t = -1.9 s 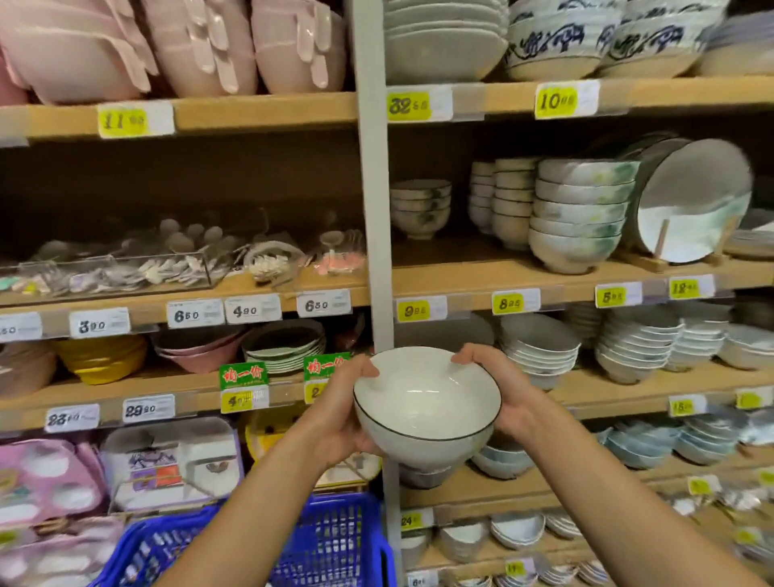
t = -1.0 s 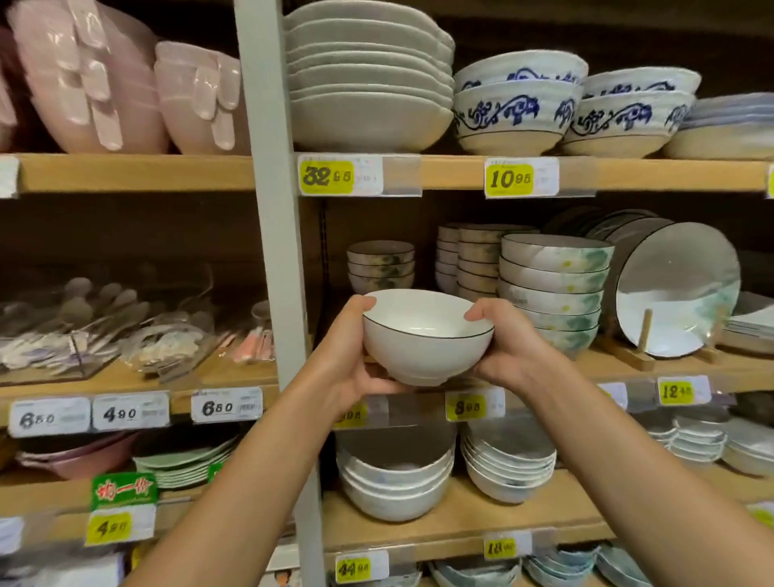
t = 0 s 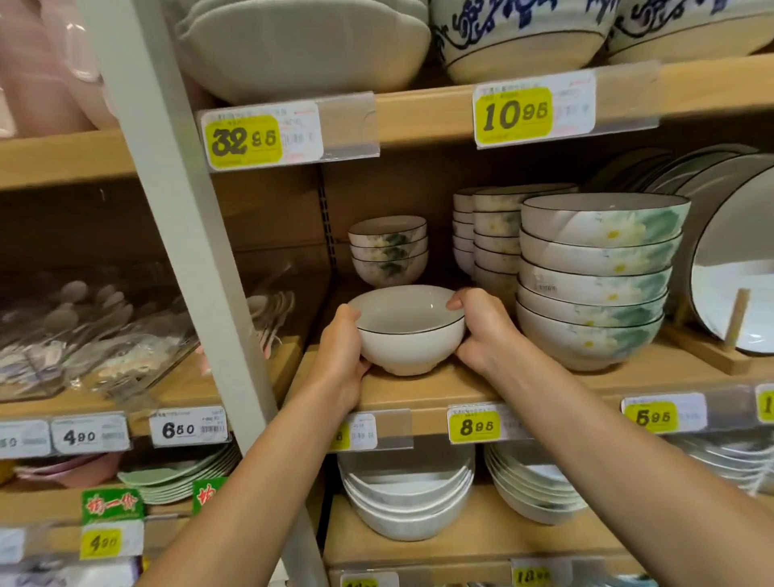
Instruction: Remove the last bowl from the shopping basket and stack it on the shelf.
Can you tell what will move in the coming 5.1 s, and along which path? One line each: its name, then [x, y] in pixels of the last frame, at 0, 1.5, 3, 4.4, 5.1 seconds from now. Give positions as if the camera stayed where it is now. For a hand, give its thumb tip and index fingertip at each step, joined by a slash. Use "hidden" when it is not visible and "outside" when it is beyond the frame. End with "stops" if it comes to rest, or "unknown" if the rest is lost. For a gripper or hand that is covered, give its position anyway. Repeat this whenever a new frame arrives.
white bowl with green floral print: [408, 328] [407, 335] [407, 332] [396, 309] [394, 296]
left hand: [357, 315]/[373, 309] [365, 318]/[363, 309] [365, 320]/[367, 310] [352, 306]/[352, 300] [353, 283]/[358, 281]
right hand: [447, 312]/[438, 299] [447, 314]/[436, 305] [438, 303]/[444, 297] [439, 294]/[442, 290] [436, 278]/[431, 275]

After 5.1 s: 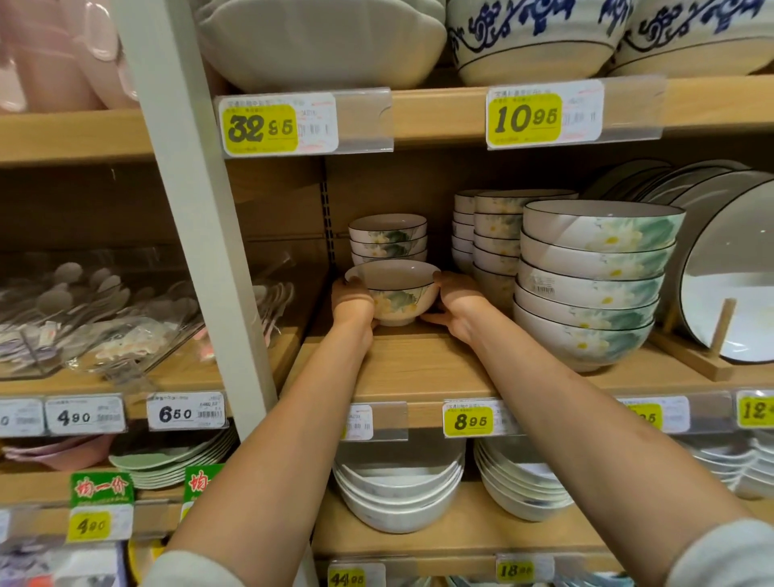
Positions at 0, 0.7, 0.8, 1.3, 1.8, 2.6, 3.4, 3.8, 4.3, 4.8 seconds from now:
white bowl with green floral print: hidden hidden hidden outside outside outside outside outside outside [429, 465]
left hand: [354, 277]/[358, 276] [343, 330]/[373, 314] [318, 371]/[352, 359] outside outside outside outside outside outside [310, 416]/[356, 409]
right hand: [435, 276]/[430, 273] [462, 322]/[447, 315] [455, 357]/[435, 349] outside outside outside outside outside [80, 482]/[43, 462] [511, 406]/[470, 369]

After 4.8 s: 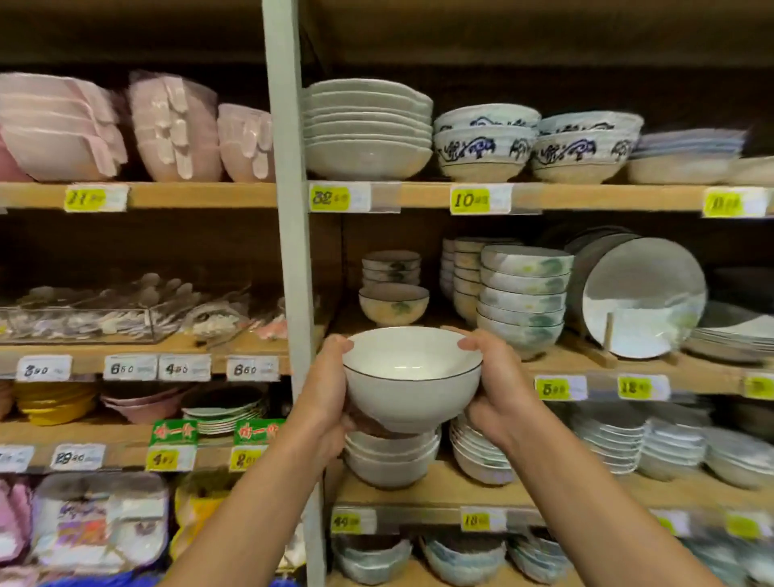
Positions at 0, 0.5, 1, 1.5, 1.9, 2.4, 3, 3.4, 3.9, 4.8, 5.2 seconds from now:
white bowl with green floral print: [411, 378] [424, 333] [414, 335] [413, 334] [417, 333] [412, 332] [414, 333] [416, 333] [411, 333] [408, 332] [407, 285]
left hand: [351, 343]/[374, 344] [380, 307]/[398, 310] [378, 317]/[389, 311] [375, 315]/[385, 312] [377, 319]/[387, 311] [377, 316]/[387, 313] [375, 317]/[384, 308] [377, 316]/[387, 310] [375, 317]/[384, 311] [368, 316]/[377, 303] [366, 265]/[378, 265]
right hand: [455, 347]/[436, 331] [466, 308]/[450, 299] [443, 319]/[431, 311] [438, 320]/[440, 310] [440, 314]/[430, 313] [434, 317]/[427, 309] [434, 314]/[436, 308] [434, 316]/[437, 310] [429, 319]/[441, 305] [442, 308]/[437, 310] [442, 259]/[429, 264]

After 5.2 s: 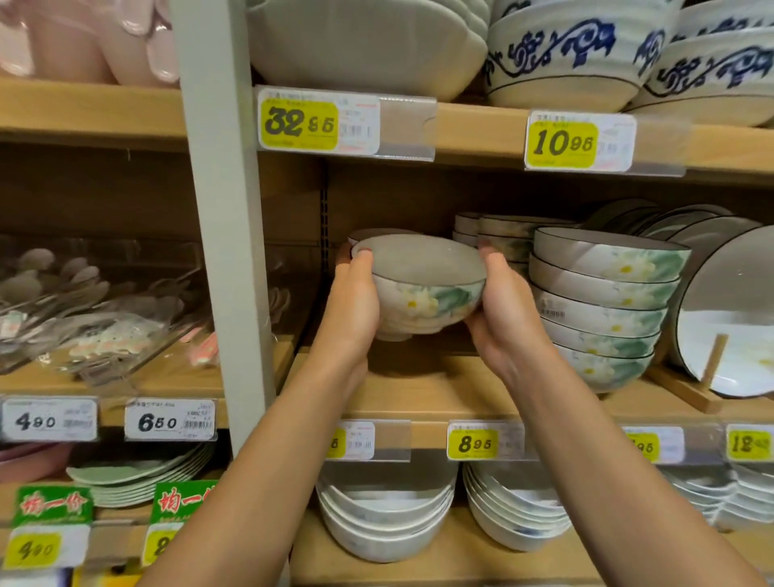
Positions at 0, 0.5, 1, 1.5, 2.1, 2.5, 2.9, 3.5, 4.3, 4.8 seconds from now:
white bowl with green floral print: [421, 284] [405, 269] [397, 280] stops
left hand: [361, 251]/[378, 251] [355, 233]/[342, 234] [350, 248]/[343, 250] [351, 260]/[351, 261] [347, 264]/[348, 265] [334, 306]/[362, 315] outside outside outside outside
right hand: [476, 247]/[453, 253] [445, 244]/[427, 248] [436, 253]/[422, 260] [444, 253]/[438, 261] [446, 249]/[443, 258] [500, 269]/[467, 271] [338, 579]/outside outside outside outside

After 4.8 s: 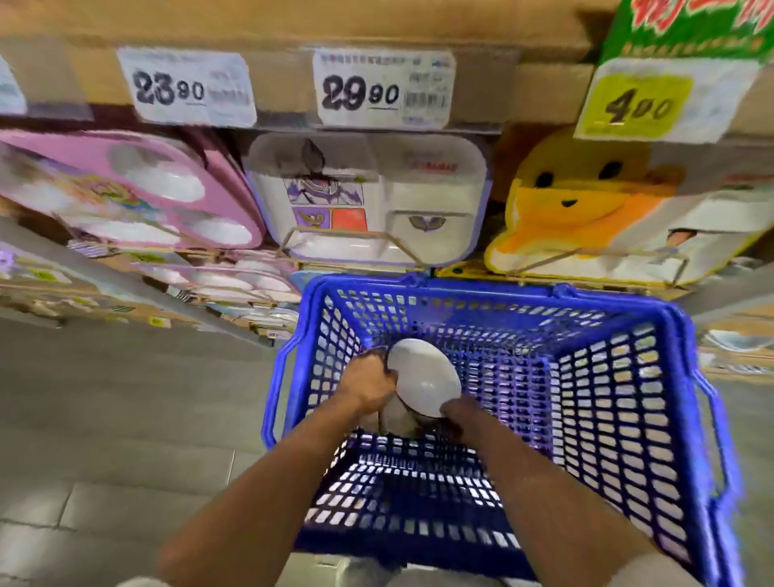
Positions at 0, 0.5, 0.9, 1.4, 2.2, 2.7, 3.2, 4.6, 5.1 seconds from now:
white bowl with green floral print: [423, 379] [474, 334] [634, 284] outside hidden outside outside outside outside
left hand: [392, 371]/[390, 360] [431, 314]/[435, 321] outside unknown
right hand: [446, 415]/[440, 405] [534, 384]/[534, 388] outside unknown

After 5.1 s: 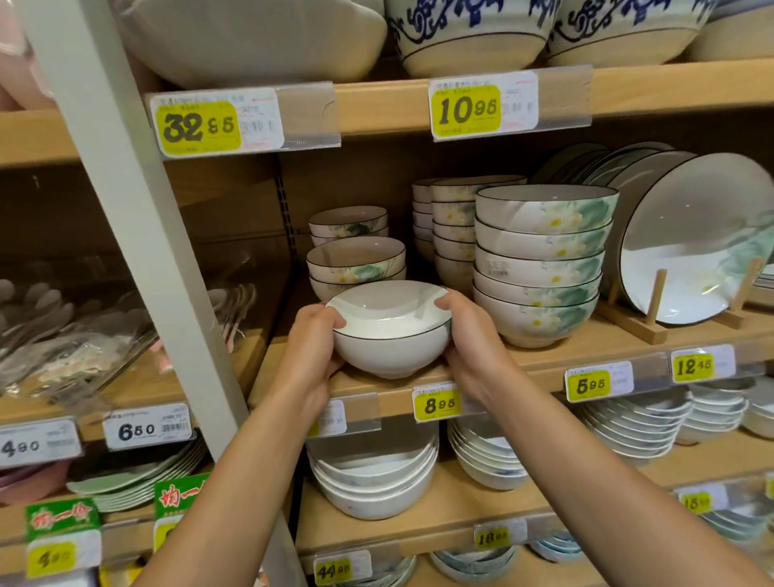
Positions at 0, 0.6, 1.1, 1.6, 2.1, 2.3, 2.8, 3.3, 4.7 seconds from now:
white bowl with green floral print: [389, 328] [390, 327] [387, 327] [382, 324] [357, 209] [355, 228] [353, 243] [352, 243] hidden
left hand: [339, 326]/[342, 307] [342, 317]/[348, 293] [342, 318]/[339, 297] [336, 298]/[315, 288] [294, 173]/[294, 175] [295, 194]/[298, 193] [291, 228]/[295, 225] [299, 232]/[301, 227] outside
right hand: [434, 308]/[416, 296] [429, 294]/[433, 286] [435, 290]/[421, 287] [434, 275]/[431, 271] [405, 170]/[402, 175] [404, 199]/[397, 203] [401, 213]/[393, 218] [398, 216]/[391, 218] outside

